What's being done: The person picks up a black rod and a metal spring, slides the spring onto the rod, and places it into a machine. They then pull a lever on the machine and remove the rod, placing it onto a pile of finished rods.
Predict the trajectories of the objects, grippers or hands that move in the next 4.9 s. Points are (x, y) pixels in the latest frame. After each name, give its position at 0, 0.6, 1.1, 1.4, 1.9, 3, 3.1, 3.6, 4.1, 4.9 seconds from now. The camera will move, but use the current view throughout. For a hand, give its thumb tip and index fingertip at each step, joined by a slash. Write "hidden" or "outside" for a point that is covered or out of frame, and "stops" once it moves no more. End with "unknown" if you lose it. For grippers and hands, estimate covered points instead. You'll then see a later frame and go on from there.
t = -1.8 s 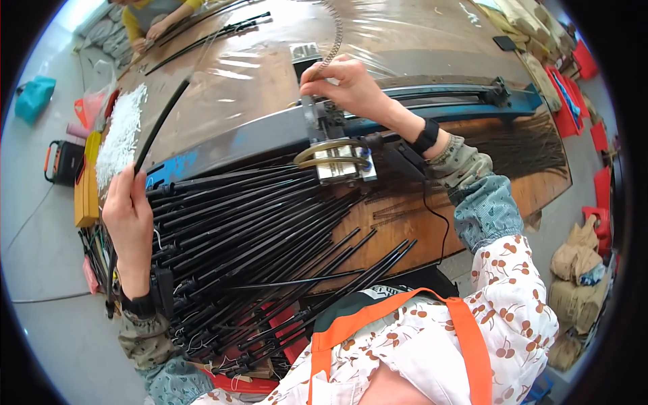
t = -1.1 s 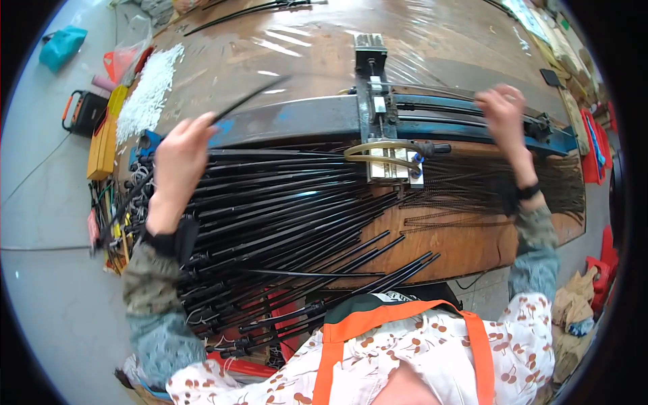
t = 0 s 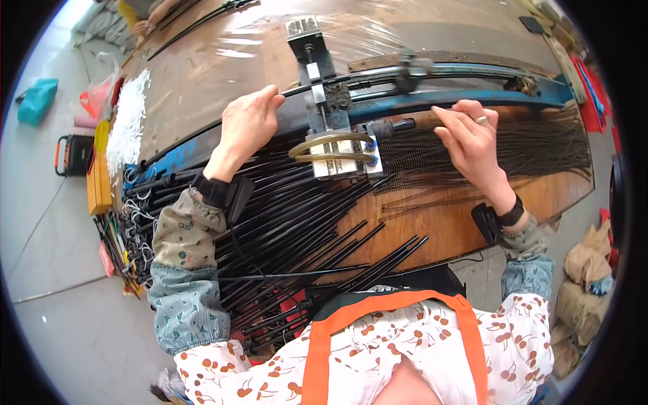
black rod: (238, 114) (224, 104) hidden hidden hidden (204, 57) stops
black rod: hidden hidden (238, 201) (229, 202) (255, 224) (365, 80) (364, 93) (304, 126) (126, 139) (137, 187)
long metal spring: hidden hidden (490, 180) (489, 174) (475, 185) (514, 130) (522, 137) (498, 147) (404, 8) outside
left hand: (281, 97)/(270, 103) (266, 93)/(256, 95) (301, 185)/(292, 182) (298, 184)/(282, 179) (318, 215)/(314, 207) (372, 92)/(423, 73) (376, 103)/(421, 84) (325, 117)/(358, 92) (135, 134)/(130, 113) (145, 175)/(138, 161)
right hand: (442, 128)/(439, 109) (413, 167)/(412, 149) (402, 193)/(393, 187) (396, 186)/(391, 180) (380, 197)/(381, 190) (504, 114)/(514, 97) (484, 116)/(503, 87) (450, 124)/(462, 99) (330, 70)/(331, 69) (288, 80)/(290, 74)

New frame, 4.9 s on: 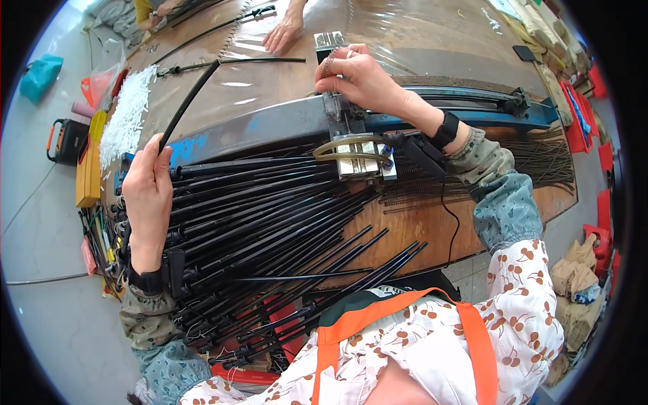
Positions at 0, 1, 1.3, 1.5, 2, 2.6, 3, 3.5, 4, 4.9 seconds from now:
black rod: (152, 162) (224, 123) (223, 122) (224, 120) (258, 112) (232, 100) (244, 84) (260, 65) (277, 47) hidden
long metal spring: (347, 15) (445, 90) (444, 91) (428, 91) hidden hidden hidden hidden hidden hidden
black rod: hidden hidden hidden hidden hidden hidden (249, 214) (265, 214) (301, 203) (381, 111)
long metal spring: hidden hidden hidden hidden hidden (480, 195) (478, 183) (476, 182) (497, 191) (514, 152)
left hand: (164, 150)/(159, 135) (306, 104)/(293, 107) (310, 106)/(299, 108) (312, 105)/(300, 106) (306, 106)/(293, 110) (254, 103)/(251, 100) (301, 193)/(290, 188) (299, 210)/(302, 196) (312, 211)/(329, 190) (392, 117)/(414, 102)
right hand: (320, 83)/(322, 79) (494, 97)/(495, 94) (493, 98)/(492, 91) (468, 114)/(462, 95) (418, 149)/(416, 132) (405, 222)/(394, 212) (397, 195)/(393, 189) (387, 196)/(387, 188) (407, 192)/(399, 182) (470, 132)/(478, 116)

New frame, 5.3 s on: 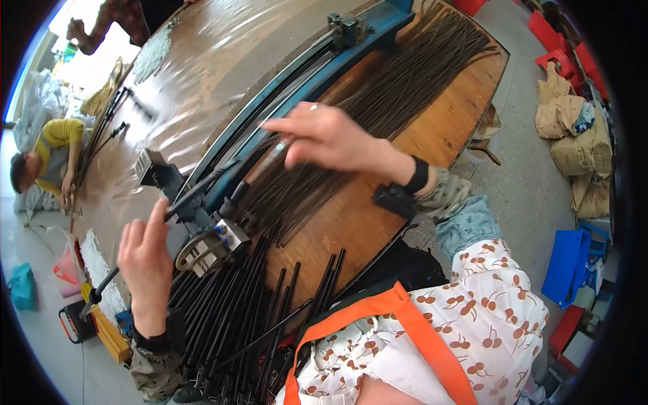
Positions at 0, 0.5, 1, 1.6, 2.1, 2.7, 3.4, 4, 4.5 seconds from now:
black rod: (147, 233) (123, 286) (100, 341) (111, 341) (120, 308) (123, 290) (127, 287) (109, 290) (109, 290)
long metal spring: (324, 111) (221, 144) (155, 127) (140, 155) (276, 82) (227, 130) hidden hidden hidden
left hand: (171, 226)/(174, 196) (131, 271)/(124, 254) (102, 325)/(92, 318) (122, 315)/(113, 308) (166, 223)/(163, 228) (167, 221)/(166, 227) (165, 219)/(161, 227) (220, 277)/(210, 279) (253, 271)/(246, 271)
right hand: (272, 160)/(254, 127) (252, 155)/(227, 145) (165, 197)/(164, 192) (190, 160)/(190, 160) (320, 44)/(321, 40) (276, 131)/(260, 123) (266, 180)/(252, 167) (296, 227)/(287, 227) (282, 226)/(287, 222)

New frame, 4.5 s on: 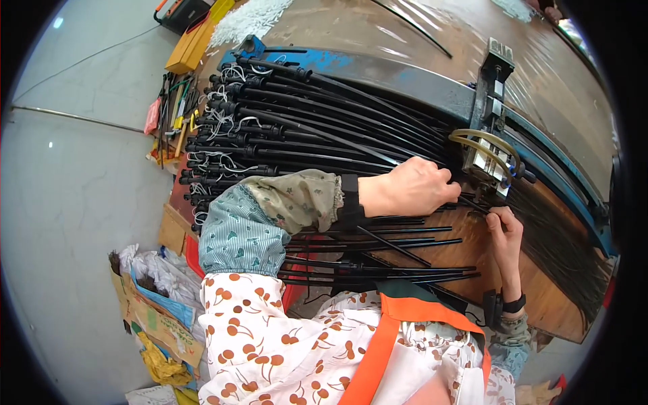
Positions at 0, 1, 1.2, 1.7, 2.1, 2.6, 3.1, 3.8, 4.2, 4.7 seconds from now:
black rod: (349, 145) (530, 176) (550, 113) (546, 148) (524, 104) (498, 130) (407, 29) (276, 51) (300, 51) (371, 57)
long metal spring: (552, 258) (552, 259) (545, 244) (577, 245) (573, 250) (581, 243) (546, 144) outside (502, 91) (551, 149)
left hand: (448, 200)/(443, 191) (514, 199)/(519, 197) (537, 126)/(560, 137) (536, 154)/(554, 159) (519, 120)/(543, 127) (485, 141)/(516, 143) (420, 37)/(429, 27) (290, 48)/(287, 36) (334, 56)/(341, 41) (461, 87)/(446, 84)
right hand: (490, 214)/(487, 214) (518, 223)/(537, 188) (537, 231)/(554, 212) (568, 213)/(580, 204) (564, 223)/(570, 217) (543, 202)/(552, 199) (566, 193)/(573, 181) (465, 77)/(466, 77) (569, 155)/(568, 150) (591, 188)/(592, 186)

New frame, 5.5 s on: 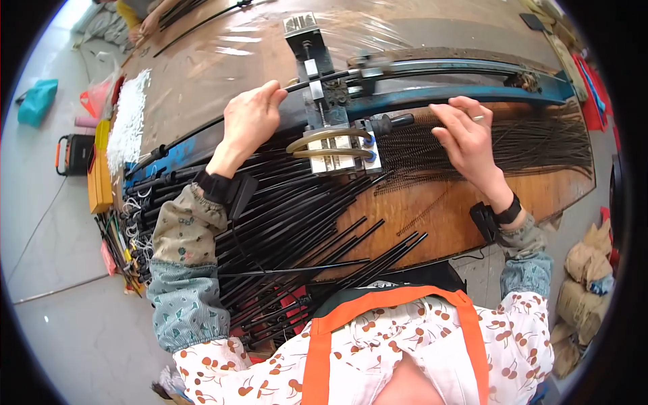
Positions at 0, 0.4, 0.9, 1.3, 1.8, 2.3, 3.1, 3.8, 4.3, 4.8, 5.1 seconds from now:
black rod: (228, 116) (232, 114) hidden hidden hidden (213, 44) stops
black rod: hidden hidden (330, 289) (305, 315) (297, 305) (399, 148) (352, 143) (296, 178) (137, 163) (128, 217) (137, 213)
long metal spring: hidden hidden hidden hidden (494, 217) (520, 141) (515, 152) (490, 164) (391, 45) outside outside
black machine lever: (401, 120) (398, 119) (432, 137) stops
left hand: (282, 92)/(273, 99) (280, 90)/(279, 94) (308, 210)/(298, 207) (361, 276)/(355, 278) (356, 276)/(352, 271) (381, 159)/(409, 133) (344, 146)/(385, 117) (290, 179)/(327, 147) (142, 152)/(138, 140) (132, 206)/(125, 195) (141, 204)/(134, 192)
right hand: (437, 129)/(436, 106) (413, 125)/(404, 112) (425, 221)/(409, 211) (422, 215)/(416, 205) (424, 224)/(417, 213) (506, 131)/(518, 113) (468, 145)/(474, 124) (422, 166)/(436, 152) (485, 112)/(485, 97) (335, 67)/(335, 63) (326, 70)/(326, 65)

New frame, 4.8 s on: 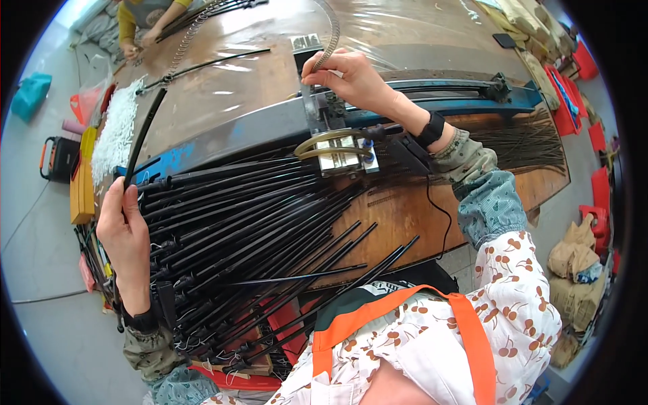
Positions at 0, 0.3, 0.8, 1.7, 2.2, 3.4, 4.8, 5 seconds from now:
black rod: (124, 197) (131, 197) (135, 193) (213, 128) (224, 125) hidden (296, 27) (296, 27)
long metal spring: (253, 2) (313, 14) (299, 11) (419, 82) (396, 85) hidden hidden hidden
black rod: hidden hidden hidden hidden hidden (334, 289) (365, 112) (366, 95)
long metal spring: hidden hidden hidden hidden hidden hidden (495, 142) (492, 123)
left hand: (130, 187)/(123, 178) (136, 189)/(131, 179) (142, 185)/(136, 176) (282, 105)/(271, 108) (280, 107)/(270, 113) (321, 235)/(318, 236) (373, 117)/(385, 102) (388, 107)/(402, 92)
right hand: (307, 78)/(307, 75) (301, 81)/(301, 77) (298, 84)/(295, 81) (471, 81)/(471, 79) (441, 103)/(433, 91) (401, 212)/(384, 203) (462, 141)/(475, 116) (481, 121)/(488, 107)

